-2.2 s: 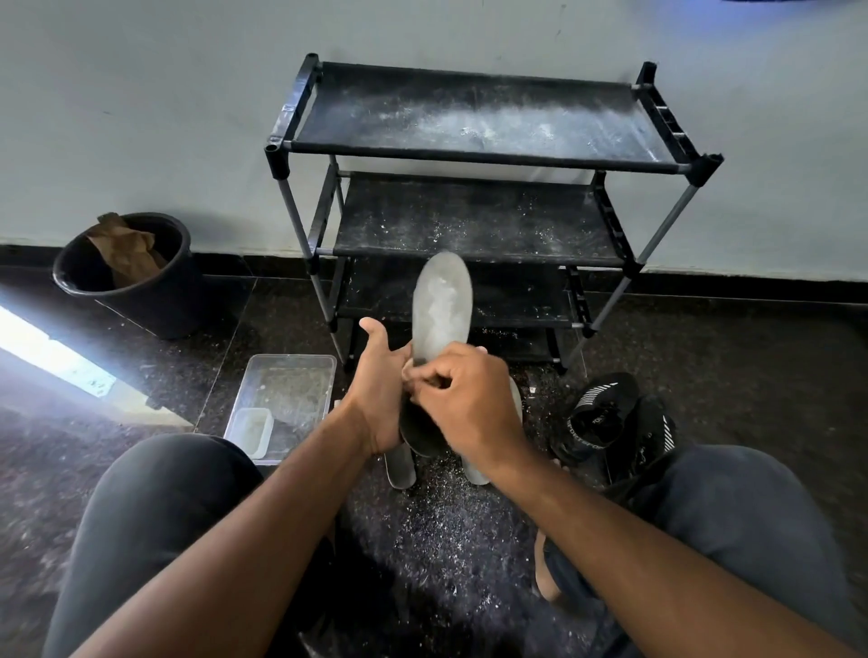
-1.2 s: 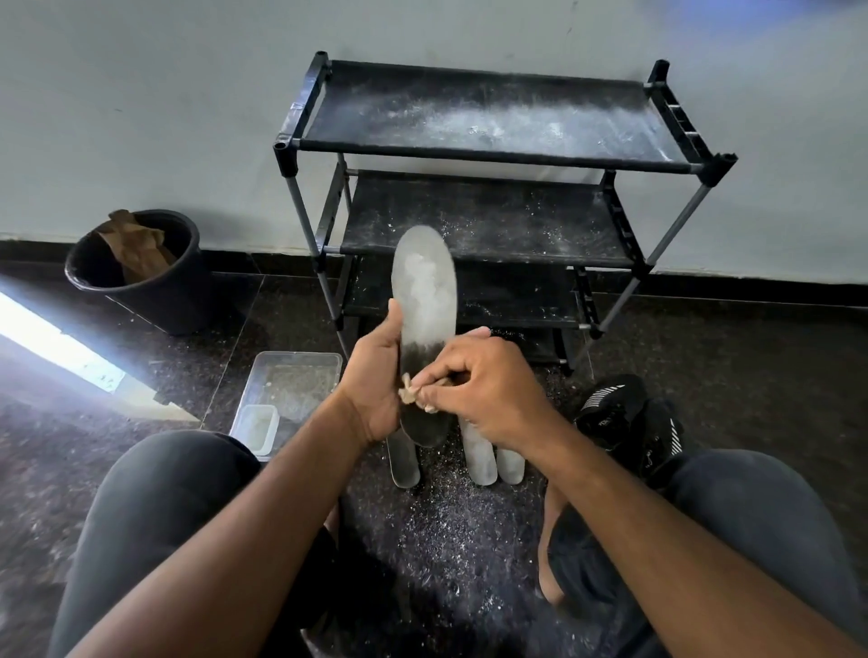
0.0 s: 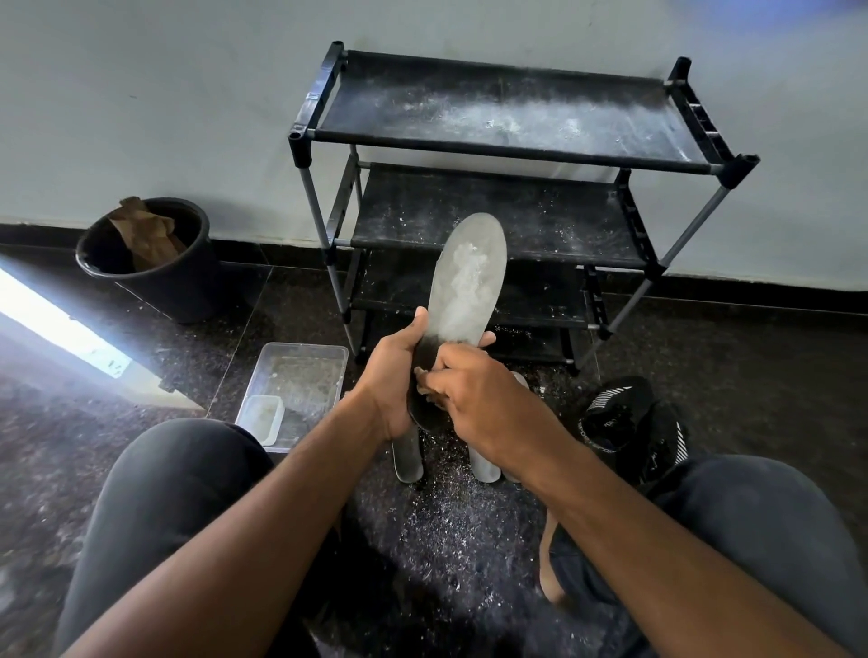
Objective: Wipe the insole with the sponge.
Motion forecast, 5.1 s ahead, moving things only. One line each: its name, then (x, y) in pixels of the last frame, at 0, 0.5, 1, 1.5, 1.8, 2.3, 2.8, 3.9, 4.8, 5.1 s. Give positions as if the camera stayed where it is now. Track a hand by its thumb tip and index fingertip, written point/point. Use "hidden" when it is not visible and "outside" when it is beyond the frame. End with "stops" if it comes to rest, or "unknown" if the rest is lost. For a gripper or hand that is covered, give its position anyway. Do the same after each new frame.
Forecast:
dark insole with white powder: (458, 322) (447, 315) (442, 316) (460, 325) (424, 322) (435, 318) (453, 309) (451, 313) (451, 341) (443, 338)
small beige sponge: (423, 381) (427, 370) (410, 385) (427, 369) (406, 399) (417, 391) (444, 352) (435, 365) (466, 346) (448, 356)
left hand: (425, 309)/(485, 335) (417, 303)/(476, 333) (410, 301)/(469, 332) (428, 309)/(489, 347) (397, 302)/(457, 322) (406, 297)/(472, 324) (421, 300)/(484, 327) (417, 308)/(472, 330) (422, 304)/(477, 331) (415, 303)/(465, 335)
right hand: (430, 382)/(416, 389) (435, 370)/(428, 372) (423, 380)/(410, 371) (428, 366)/(423, 354) (410, 400)/(406, 391) (420, 392)/(415, 387) (444, 371)/(438, 334) (446, 363)/(434, 365) (475, 345)/(462, 341) (454, 357)/(443, 352)

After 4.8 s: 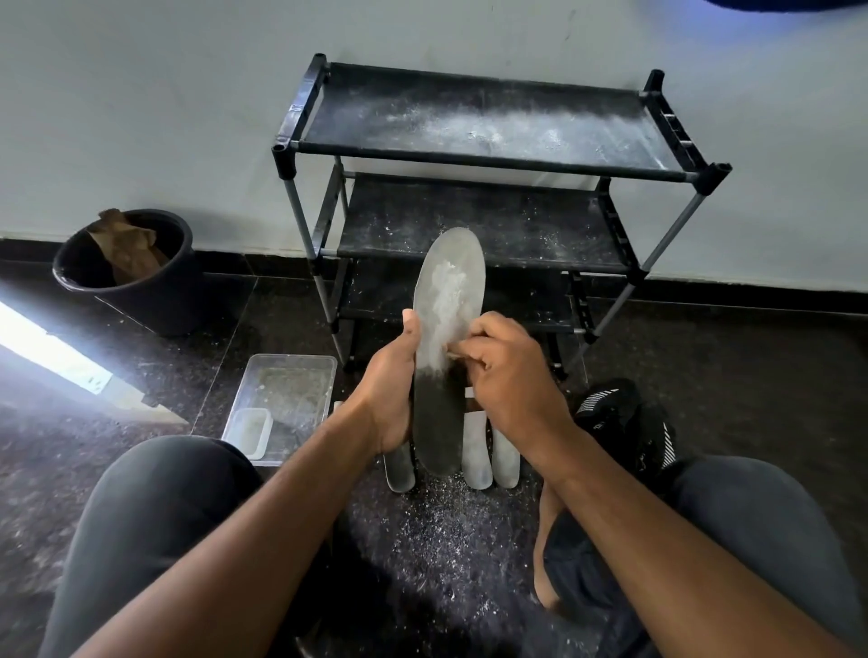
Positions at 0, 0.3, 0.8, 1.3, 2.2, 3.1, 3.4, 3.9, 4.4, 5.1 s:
dark insole with white powder: (441, 350) (432, 347) (446, 368) (437, 375) (432, 363) (438, 368) (437, 365) (427, 363) (419, 363) (438, 371)
small beige sponge: (456, 354) (438, 365) (452, 348) (434, 363) (415, 393) (432, 369) (432, 372) (452, 357) (436, 363) (460, 348)
left hand: (410, 314)/(466, 338) (404, 313)/(454, 343) (425, 323)/(473, 348) (400, 305)/(473, 348) (370, 304)/(446, 340) (398, 317)/(467, 349) (396, 310)/(463, 348) (401, 308)/(455, 341) (390, 307)/(446, 344) (413, 314)/(470, 367)
right hand: (464, 353)/(451, 349) (444, 366)/(433, 361) (460, 346)/(448, 339) (433, 365)/(428, 361) (417, 394)/(412, 394) (442, 370)/(430, 368) (438, 372)/(428, 373) (464, 339)/(462, 338) (437, 371)/(436, 355) (468, 349)/(460, 358)

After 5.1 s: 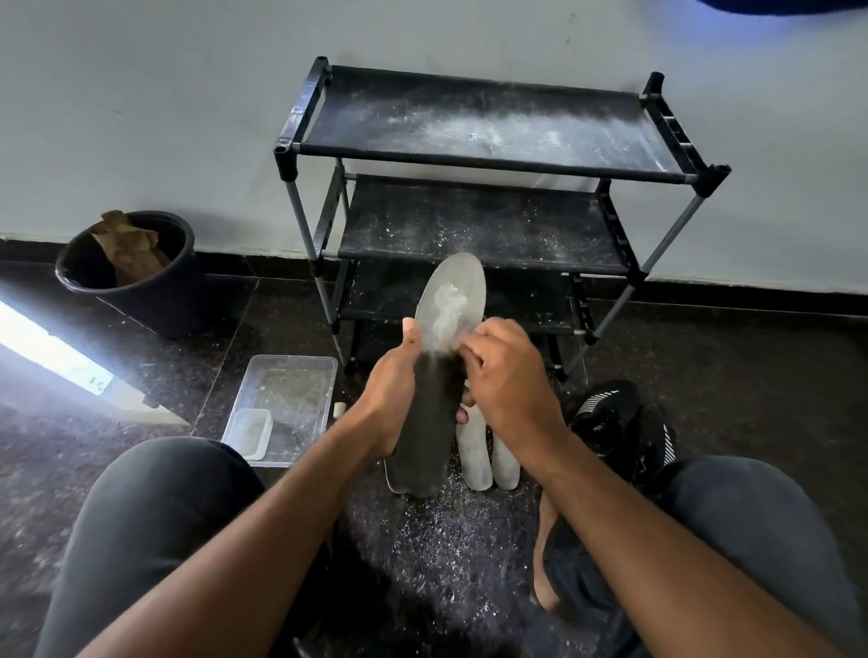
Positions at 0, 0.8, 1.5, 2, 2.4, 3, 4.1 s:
dark insole with white powder: (438, 372) (433, 377) (427, 384) (434, 386) (437, 387) (434, 392) (419, 385)
small beige sponge: (460, 349) (442, 362) (430, 373) (439, 368) (442, 360) (442, 363) (411, 394)
left hand: (413, 314)/(469, 367) (408, 317)/(459, 351) (409, 319)/(460, 352) (416, 323)/(469, 361) (416, 318)/(474, 361) (413, 321)/(452, 347) (384, 304)/(449, 345)
right hand: (467, 349)/(459, 359) (445, 363)/(441, 366) (433, 371)/(430, 377) (440, 361)/(435, 365) (442, 358)/(437, 352) (441, 361)/(440, 364) (416, 390)/(411, 386)

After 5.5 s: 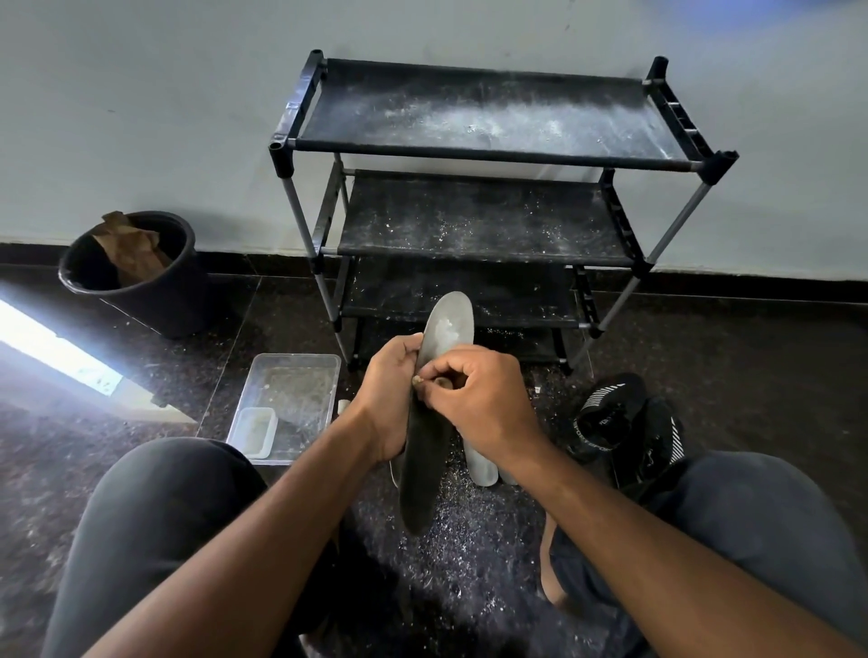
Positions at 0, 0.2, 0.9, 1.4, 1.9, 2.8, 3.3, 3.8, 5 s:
dark insole with white powder: (430, 414) (442, 410) (428, 410) (426, 392) (421, 393) (415, 393) (425, 408) (431, 407) (433, 411)
small beige sponge: (431, 384) (450, 356) (421, 398) (461, 352) (433, 372) (432, 404) (449, 376) (470, 354) (468, 353)
left hand: (423, 341)/(451, 365) (430, 346)/(468, 370) (416, 334)/(441, 357) (428, 322)/(467, 349) (427, 315)/(456, 345) (415, 320)/(468, 349) (402, 306)/(475, 356) (413, 315)/(474, 353) (414, 316)/(478, 351)
right hand: (421, 381)/(421, 378) (439, 355)/(439, 352) (410, 399)/(411, 395) (446, 347)/(448, 347) (421, 375)/(420, 370) (423, 407)/(424, 408) (437, 380)/(435, 379) (458, 356)/(456, 357) (455, 356)/(453, 356)

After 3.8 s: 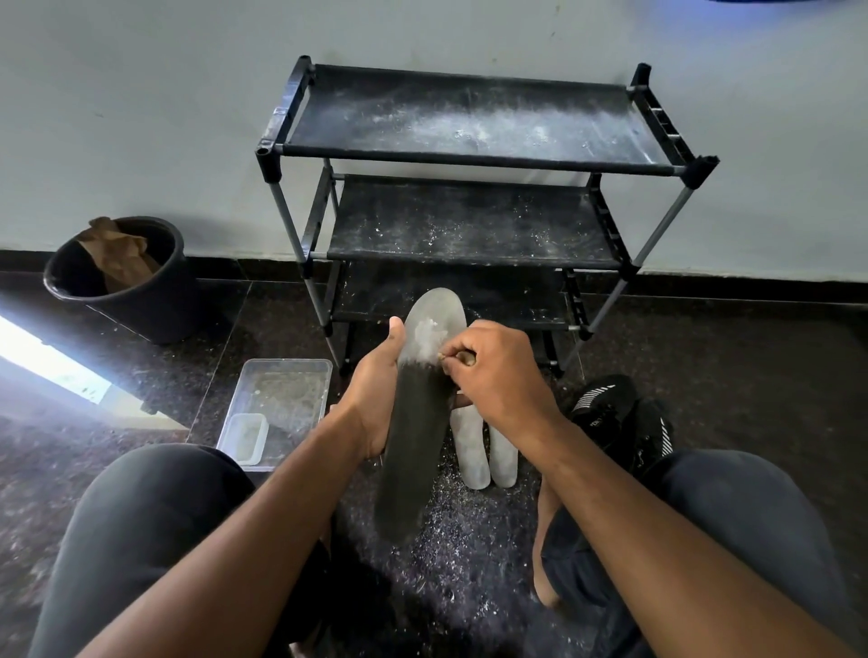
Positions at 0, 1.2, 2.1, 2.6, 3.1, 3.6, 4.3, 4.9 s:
dark insole with white powder: (420, 411) (422, 415) (418, 410) (414, 416) (427, 428) (434, 426) (420, 435) (426, 438)
small beige sponge: (458, 358) (457, 357) (459, 370) (452, 396) (443, 379) (462, 355) (440, 383) (451, 373)
left hand: (402, 320)/(462, 357) (402, 321)/(466, 355) (389, 315)/(433, 361) (393, 317)/(423, 377) (409, 328)/(445, 382) (412, 333)/(451, 374) (401, 321)/(466, 374) (410, 323)/(477, 390)
right hand: (447, 360)/(444, 361) (444, 359)/(441, 360) (448, 371)/(445, 375) (447, 402)/(442, 406) (434, 382)/(431, 384) (454, 357)/(449, 359) (430, 381)/(428, 381) (440, 359)/(440, 364)

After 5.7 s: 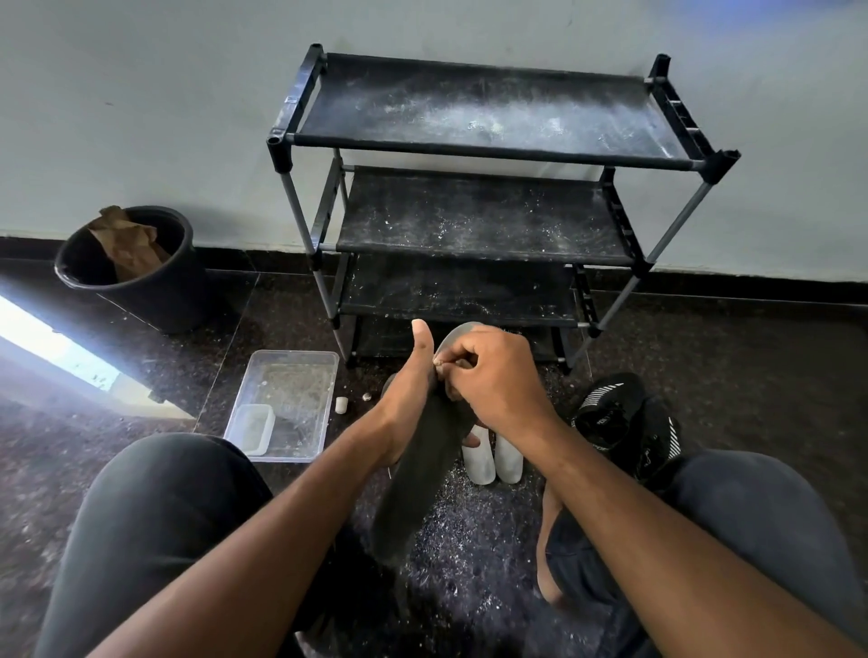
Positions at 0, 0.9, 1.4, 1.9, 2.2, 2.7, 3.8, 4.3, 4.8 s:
small beige sponge: (452, 376) (457, 369) (432, 406) (427, 428) (449, 384) (452, 376) (459, 376) (481, 354) (465, 364)
left hand: (426, 322)/(482, 381) (405, 314)/(496, 377) (396, 316)/(472, 384) (392, 312)/(455, 341) (425, 328)/(481, 367) (406, 320)/(478, 355) (413, 320)/(485, 351) (426, 323)/(496, 357) (431, 329)/(495, 365)
right hand: (447, 365)/(445, 369) (449, 351)/(449, 350) (428, 382)/(428, 382) (412, 412)/(418, 408) (442, 364)/(443, 366) (444, 358)/(445, 362) (451, 355)/(452, 360) (477, 336)/(471, 337) (456, 352)/(454, 350)

